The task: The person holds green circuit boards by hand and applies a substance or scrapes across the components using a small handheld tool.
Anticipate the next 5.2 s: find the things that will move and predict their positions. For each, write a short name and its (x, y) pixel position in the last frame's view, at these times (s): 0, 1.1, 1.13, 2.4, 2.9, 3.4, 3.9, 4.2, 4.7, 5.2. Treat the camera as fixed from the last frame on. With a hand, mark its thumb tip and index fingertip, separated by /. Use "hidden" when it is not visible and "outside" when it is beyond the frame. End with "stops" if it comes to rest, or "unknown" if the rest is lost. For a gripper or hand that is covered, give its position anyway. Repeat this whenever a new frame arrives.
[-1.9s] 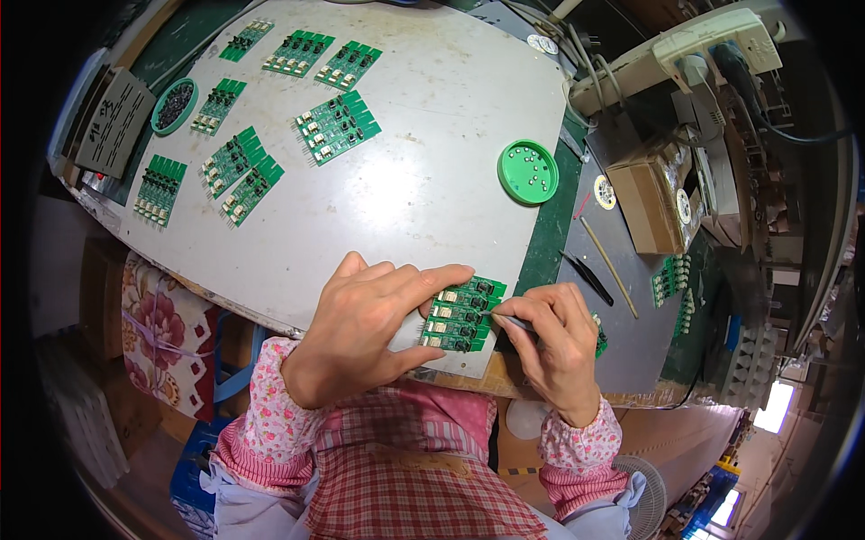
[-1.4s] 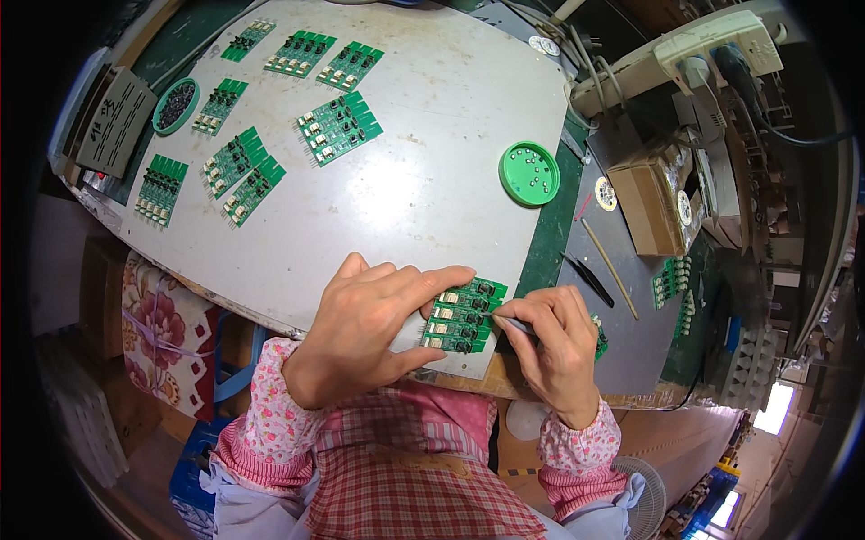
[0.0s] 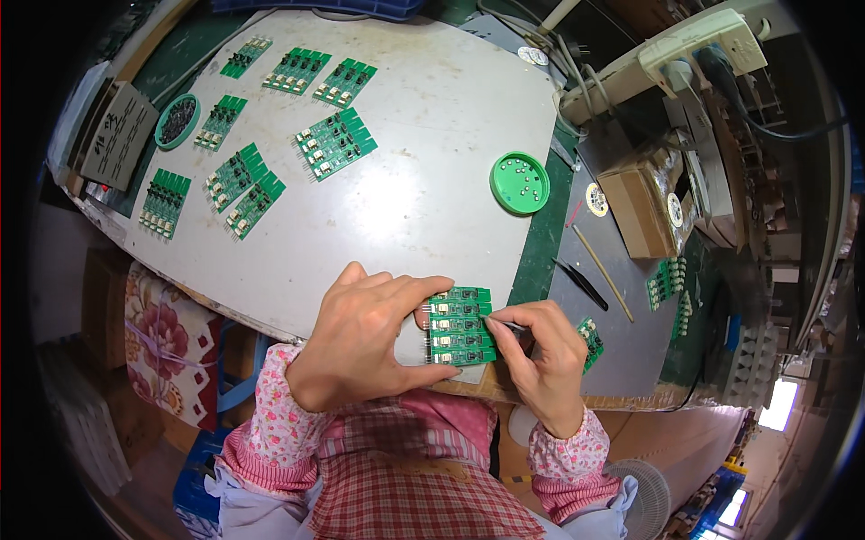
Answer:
small grey scraper blade: (514, 328) (511, 331) (511, 331) (510, 315) (511, 315) (511, 316) (527, 309) (522, 308) (521, 308) (546, 317)

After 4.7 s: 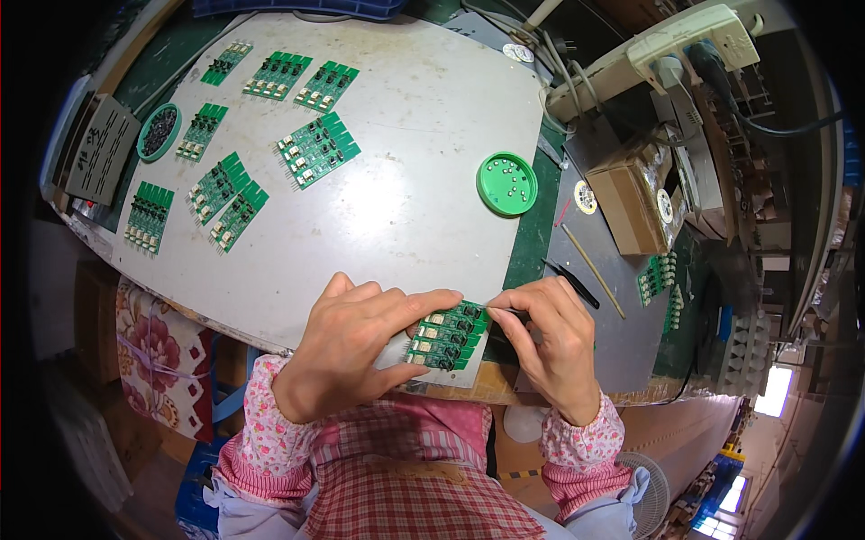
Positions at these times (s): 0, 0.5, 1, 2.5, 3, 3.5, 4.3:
green circuit board panel: (449, 335) (447, 323) (448, 326) (451, 328) (451, 309) (450, 313) (462, 315)
small grey scraper blade: (511, 310) (537, 318) (536, 318) (538, 317) (538, 351) (519, 354) (521, 336)
left hand: (419, 375)/(455, 297) (428, 373)/(445, 286) (414, 368)/(439, 291) (419, 369)/(446, 295) (437, 365)/(431, 272) (431, 368)/(425, 279) (449, 366)/(440, 291)
right hand: (496, 314)/(501, 303) (523, 322)/(529, 311) (513, 315)/(516, 302) (517, 319)/(525, 300) (535, 353)/(530, 339) (511, 353)/(501, 343) (500, 337)/(498, 331)

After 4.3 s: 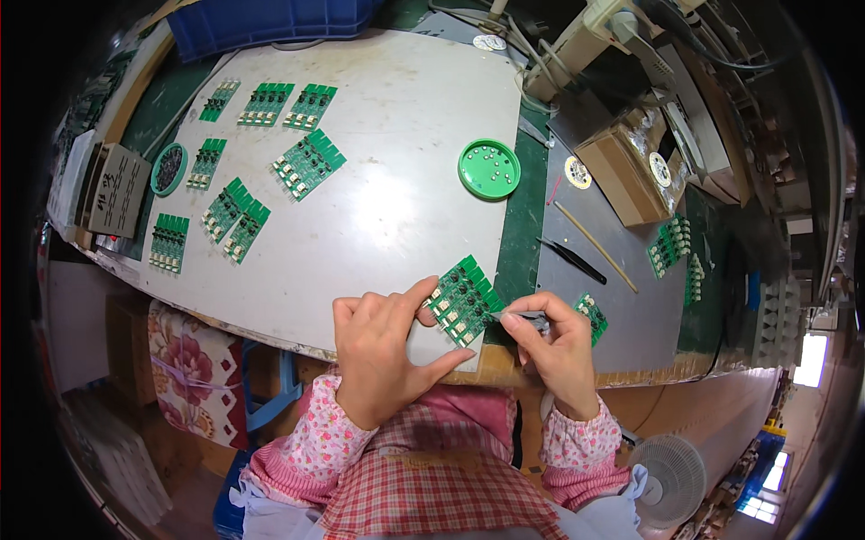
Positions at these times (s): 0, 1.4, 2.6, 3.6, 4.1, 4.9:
small grey scraper blade: (524, 317) (484, 306) (490, 302) (484, 304) stops
right hand: (502, 320)/(501, 314) (467, 302)/(468, 289) (467, 294)/(470, 284) (462, 298)/(466, 283) stops

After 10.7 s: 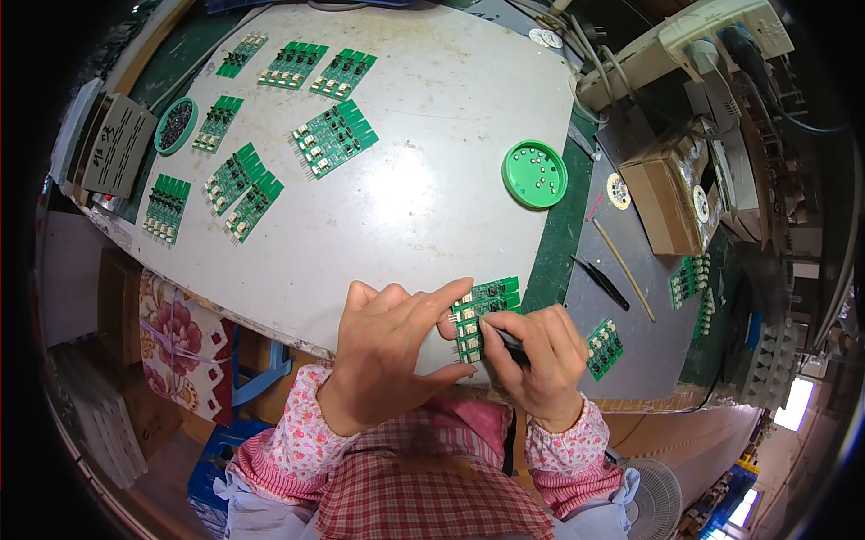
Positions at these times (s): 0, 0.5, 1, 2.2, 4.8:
small grey scraper blade: (510, 339) (534, 338) (523, 327) (510, 335) (511, 341)
left hand: (460, 372)/(472, 285) (461, 372)/(473, 283) (457, 362)/(463, 269) unknown
right hand: (487, 326)/(494, 316) (500, 327)/(512, 317) (497, 324)/(504, 312) (490, 324)/(496, 315) (490, 331)/(496, 319)

